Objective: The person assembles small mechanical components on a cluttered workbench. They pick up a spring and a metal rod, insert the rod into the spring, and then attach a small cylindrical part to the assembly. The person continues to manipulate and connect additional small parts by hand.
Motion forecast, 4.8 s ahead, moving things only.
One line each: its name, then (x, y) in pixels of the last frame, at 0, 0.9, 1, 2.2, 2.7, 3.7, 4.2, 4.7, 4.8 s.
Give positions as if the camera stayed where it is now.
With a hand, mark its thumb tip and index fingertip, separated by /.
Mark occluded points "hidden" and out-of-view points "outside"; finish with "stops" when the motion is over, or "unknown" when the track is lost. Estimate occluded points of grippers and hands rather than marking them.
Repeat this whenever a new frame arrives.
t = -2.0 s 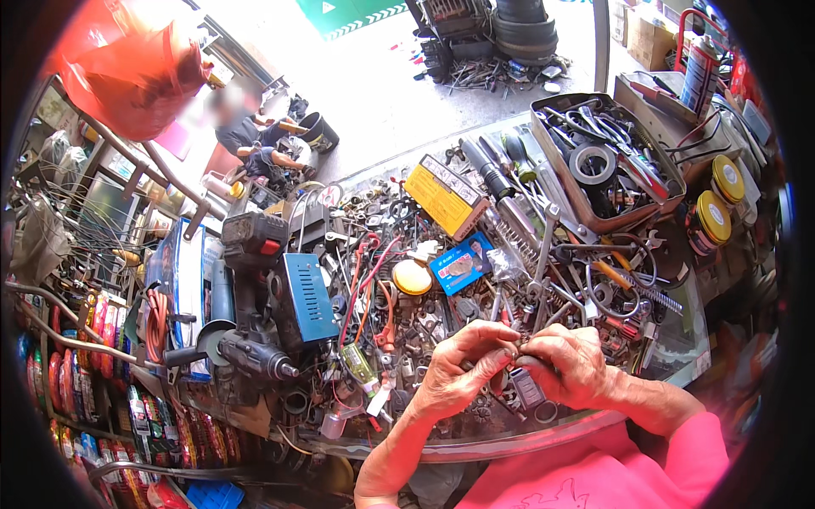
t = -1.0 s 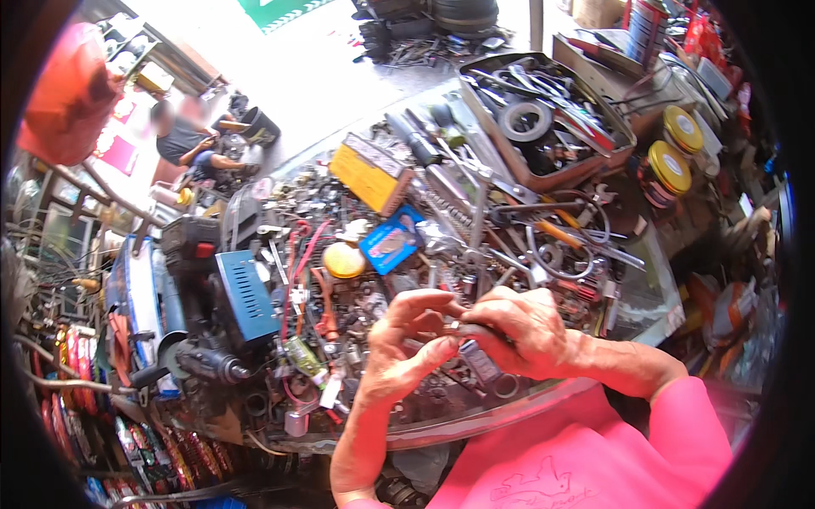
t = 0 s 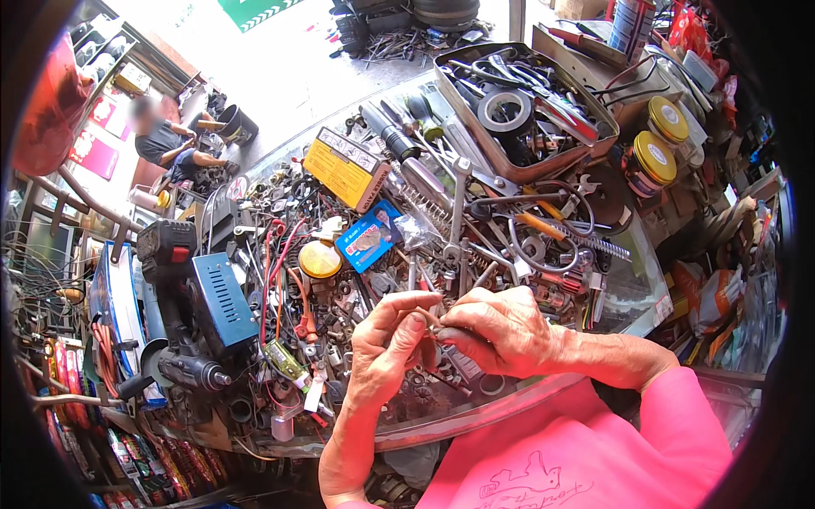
left hand: (423, 323)/(427, 290) (435, 329)/(428, 290) (434, 330)/(427, 291) (428, 330)/(425, 296) (419, 327)/(425, 299) (433, 328)/(434, 297) (429, 323)/(435, 303) (392, 303)/(390, 291) (370, 297)/(368, 286)
right hand: (446, 339)/(447, 318) (447, 335)/(449, 311) (448, 335)/(449, 312) (442, 335)/(448, 316) (441, 335)/(448, 319) (449, 332)/(451, 312) (448, 334)/(450, 314) (449, 328)/(450, 307) (450, 326)/(449, 302)

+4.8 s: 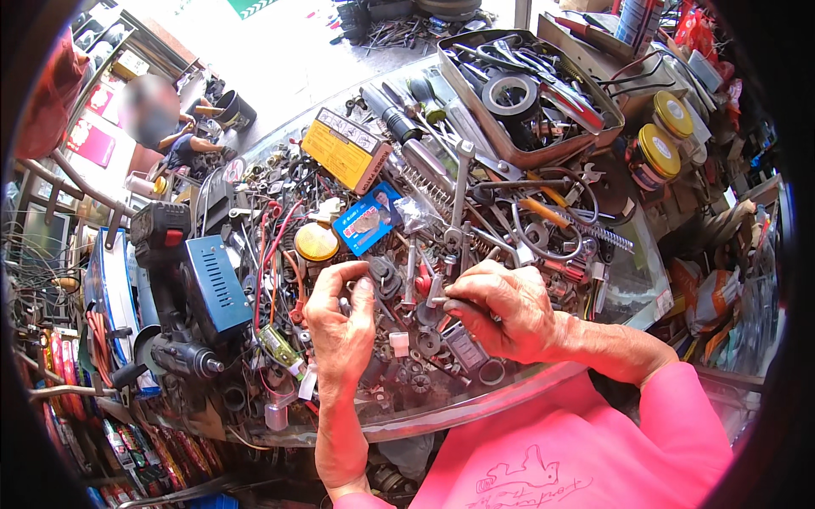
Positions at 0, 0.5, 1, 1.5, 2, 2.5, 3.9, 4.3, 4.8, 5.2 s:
small metal bolt: (441, 300) (439, 286) (439, 283) (436, 290) (436, 289) (437, 287) (431, 312) (436, 311) (441, 310) (381, 277)
left hand: (368, 281)/(367, 270) (398, 282)/(388, 276) (381, 285)/(375, 286) (296, 273)/(287, 271) (369, 291)/(366, 272) (360, 280)/(356, 276) (429, 319)/(427, 302) (438, 320)/(437, 308) (434, 316)/(433, 301) (373, 272)/(370, 269)
right hand: (451, 311)/(451, 287) (453, 306)/(453, 276) (454, 302)/(453, 275) (453, 306)/(447, 277) (448, 304)/(448, 279) (450, 304)/(448, 277) (445, 320)/(444, 295) (445, 314)/(457, 300) (447, 316)/(461, 303) (454, 265)/(466, 260)

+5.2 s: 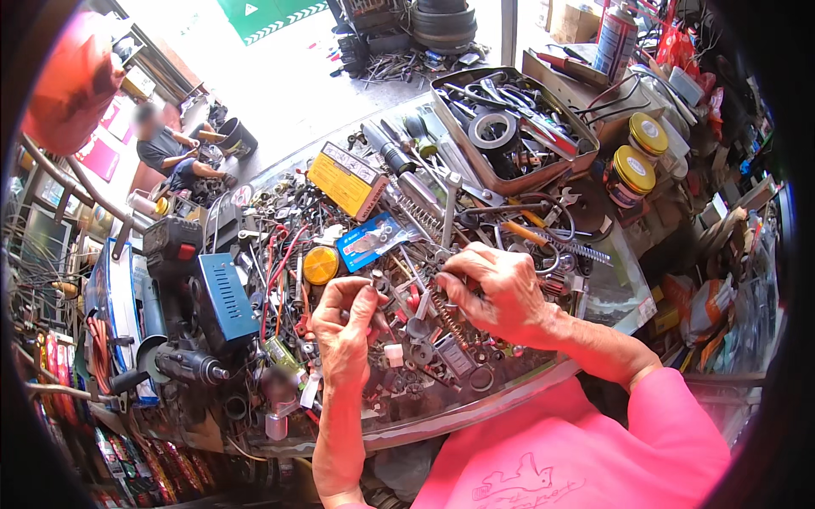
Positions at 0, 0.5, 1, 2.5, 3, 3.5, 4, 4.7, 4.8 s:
small metal bolt: (378, 294) (321, 271) (337, 292) (304, 300) (365, 316) (387, 312) (391, 312) stops
large steel scissors: (502, 202) (502, 202) (502, 202) (502, 202) (502, 202) (511, 188) (516, 187) (477, 236) (470, 235)
yellow-handled pliers: (522, 229) (522, 229) (522, 229) (522, 229) (522, 229) (528, 192) (529, 196) (459, 278) (469, 262)
left hand: (371, 289)/(368, 287) (313, 274)/(324, 261) (299, 273)/(323, 257) (315, 283)/(310, 266) (386, 298)/(374, 282) (406, 300)/(397, 291) (409, 303)/(401, 292) (401, 302)/(396, 287) (406, 303)/(402, 292)
right hand: (443, 282)/(454, 277) (403, 261)/(408, 253) (389, 234)/(418, 231) (388, 297)/(394, 280) (527, 281)/(540, 265) (554, 194)/(557, 194) (545, 175)/(556, 188) (503, 256)/(508, 249) (542, 223)/(539, 214)

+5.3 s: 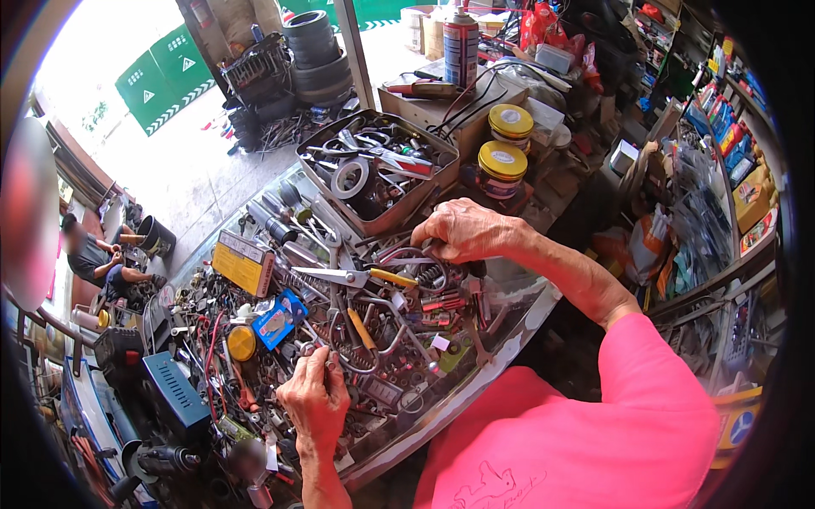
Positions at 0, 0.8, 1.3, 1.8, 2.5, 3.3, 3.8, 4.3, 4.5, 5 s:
large steel scissors: (363, 279) (365, 278) (396, 160) (357, 201) (367, 175) (370, 146) stops
yellow-handled pliers: (365, 305) (361, 321) (393, 203) (375, 229) (357, 206) (401, 148) stops
long steel wrench: (332, 284) (332, 284) (332, 284) (332, 284) (332, 284) (332, 284) (328, 302) hidden hidden hidden
left hand: (334, 361)/(326, 352) (318, 353)/(311, 347) (324, 352)/(314, 347) stops
right hand: (438, 253)/(420, 244) (380, 280)/(390, 269) (413, 169)/(420, 166) (381, 200)/(388, 188) (375, 178)/(388, 173) (359, 231)/(349, 221) (348, 292)/(339, 286) (390, 239)/(392, 227) (346, 290)/(346, 284) (340, 295)/(345, 289)

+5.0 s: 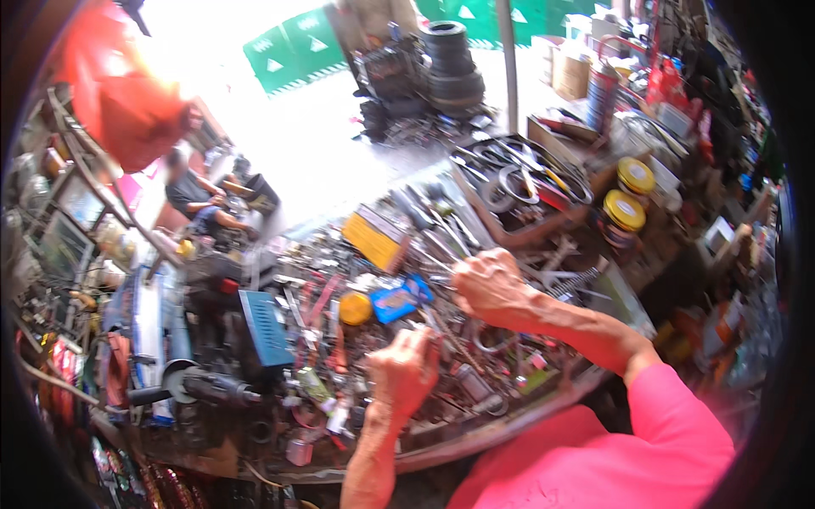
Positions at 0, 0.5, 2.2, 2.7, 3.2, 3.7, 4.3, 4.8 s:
small metal bolt: hidden hidden hidden hidden hidden (347, 328) (392, 323) (393, 323)
blue blister pack: (401, 299) (401, 299) (401, 299) (405, 290) (404, 290) (332, 277) (309, 304) (309, 304)
left hand: (432, 340)/(428, 333) (437, 341)/(431, 331) (408, 326)/(397, 318) (415, 330)/(403, 315) (414, 333)/(401, 311) (355, 318)/(334, 302) (401, 323)/(389, 313) (396, 323)/(391, 320)
right hand: (464, 291)/(468, 287) (457, 285)/(466, 275) (499, 274)/(512, 260) (499, 276)/(510, 261) (500, 274)/(511, 263) (498, 276)/(509, 263) (458, 299)/(465, 293) (393, 284)/(400, 279)

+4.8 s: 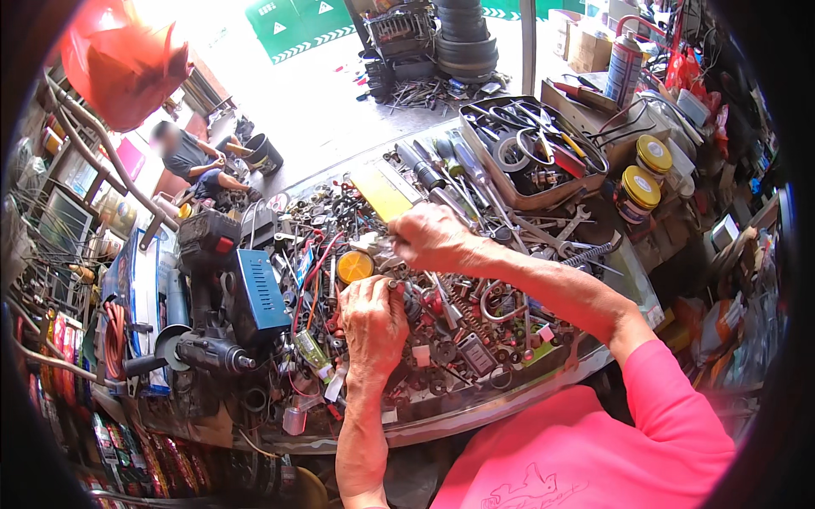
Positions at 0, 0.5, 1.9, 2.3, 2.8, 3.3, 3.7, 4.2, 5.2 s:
small metal bolt: (393, 286) (372, 282) hidden hidden hidden hidden (368, 281) (394, 287) (447, 317)
thin dark metal rod: hidden hidden hidden hidden hidden hidden (409, 235) (478, 272) (482, 301)
left hand: (397, 286)/(391, 283) (374, 282)/(364, 273) (411, 299)/(407, 284) (389, 308)/(384, 301) (389, 294)/(381, 285) (388, 289)/(377, 283) (385, 280)/(372, 272) (385, 292)/(384, 269) (443, 327)/(438, 313)
right hand: (395, 244)/(402, 239) (402, 264)/(403, 249) (425, 277)/(426, 266) (462, 279)/(467, 268) (418, 265)/(423, 260) (406, 280)/(410, 272) (407, 254)/(416, 260) (478, 280)/(473, 282) (454, 313)/(459, 323)

